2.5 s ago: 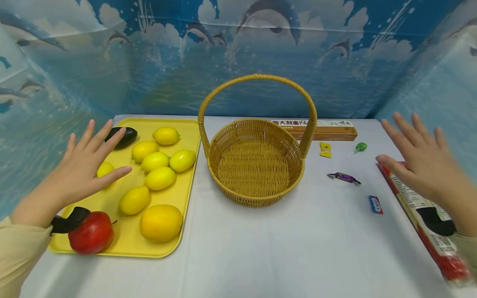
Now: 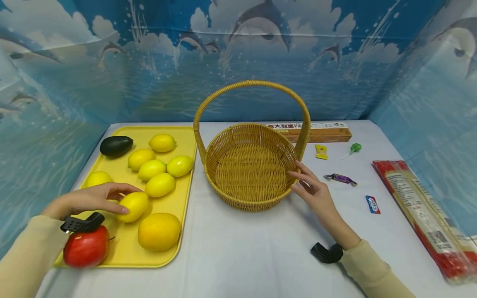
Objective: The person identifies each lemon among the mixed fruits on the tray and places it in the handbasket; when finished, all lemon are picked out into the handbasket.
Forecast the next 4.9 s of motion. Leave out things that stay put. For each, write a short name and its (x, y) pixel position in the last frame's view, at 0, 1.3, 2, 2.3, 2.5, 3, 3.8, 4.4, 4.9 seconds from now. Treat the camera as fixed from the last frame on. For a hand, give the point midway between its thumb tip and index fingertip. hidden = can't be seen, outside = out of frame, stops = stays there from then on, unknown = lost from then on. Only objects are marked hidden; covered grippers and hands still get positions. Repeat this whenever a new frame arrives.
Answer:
yellow lemon: (133, 207) (256, 169) (262, 186) (263, 190) (263, 192) (264, 192) (260, 187) stops
left hand: (141, 200) (264, 164) (274, 182) (275, 188) (275, 189) (274, 186) (202, 148) (154, 155) (163, 175)

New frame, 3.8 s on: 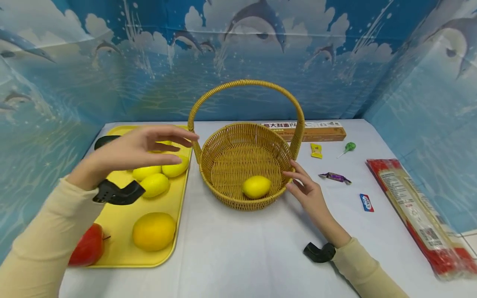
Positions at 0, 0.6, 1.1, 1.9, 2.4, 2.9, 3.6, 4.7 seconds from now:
yellow lemon: (154, 185) (154, 185) (156, 186) (160, 195) (163, 188) (213, 177) (263, 153) (273, 166)
left hand: (196, 148) (149, 155) (158, 174) (173, 190) (174, 182) (223, 171) (275, 147) (285, 159)

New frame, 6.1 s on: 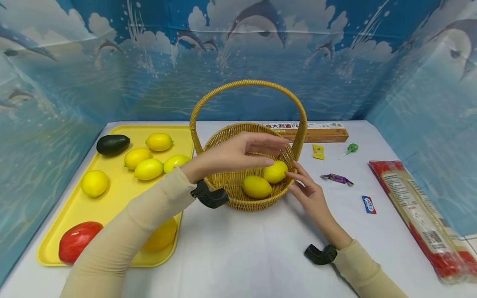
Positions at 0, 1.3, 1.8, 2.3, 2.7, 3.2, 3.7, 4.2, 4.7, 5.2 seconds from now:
yellow lemon: (177, 165) (177, 165) (177, 165) (177, 168) (177, 171) (168, 166) (196, 175) (236, 162) (231, 171) (231, 175)
left hand: (286, 153) (188, 144) (191, 157) (194, 162) (195, 164) (184, 157) (212, 166) (252, 154) (250, 162) (249, 168)

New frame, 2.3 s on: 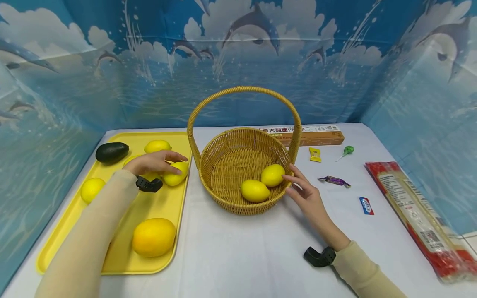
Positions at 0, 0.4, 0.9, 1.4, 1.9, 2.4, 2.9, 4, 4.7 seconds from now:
yellow lemon: (175, 173) (175, 176) (166, 171) (193, 178) (231, 165) (228, 174) (228, 178) (229, 190) (228, 189)
left hand: (192, 167) (193, 169) (181, 162) (209, 169) (248, 157) (247, 165) (247, 171) (251, 190) (243, 177)

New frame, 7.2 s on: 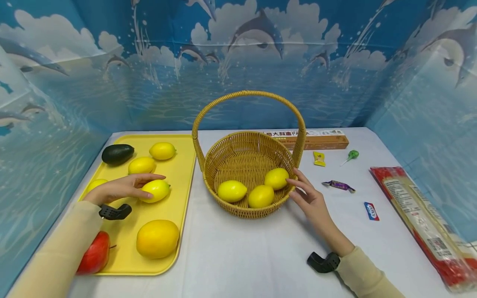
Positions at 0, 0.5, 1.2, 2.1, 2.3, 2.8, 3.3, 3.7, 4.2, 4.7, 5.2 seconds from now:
yellow lemon: (152, 183) (152, 181) (182, 176) (245, 162) (244, 161) (241, 167) (245, 172) (250, 180) stops

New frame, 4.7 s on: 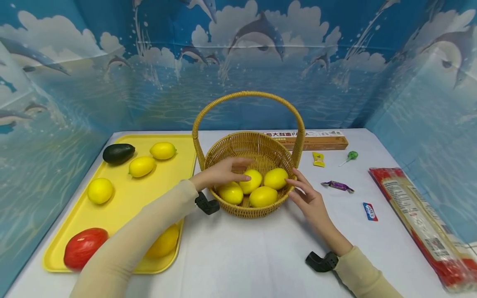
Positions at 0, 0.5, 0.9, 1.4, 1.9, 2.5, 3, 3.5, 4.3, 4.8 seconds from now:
yellow lemon: (101, 190) (101, 190) (101, 190) (101, 190) (101, 190) (107, 190) (110, 191) (105, 170) (158, 153) (243, 152)
left hand: (259, 169) (242, 163) (159, 145) (95, 151) (100, 168) (115, 182) (119, 183) (114, 164) (167, 145) (255, 142)

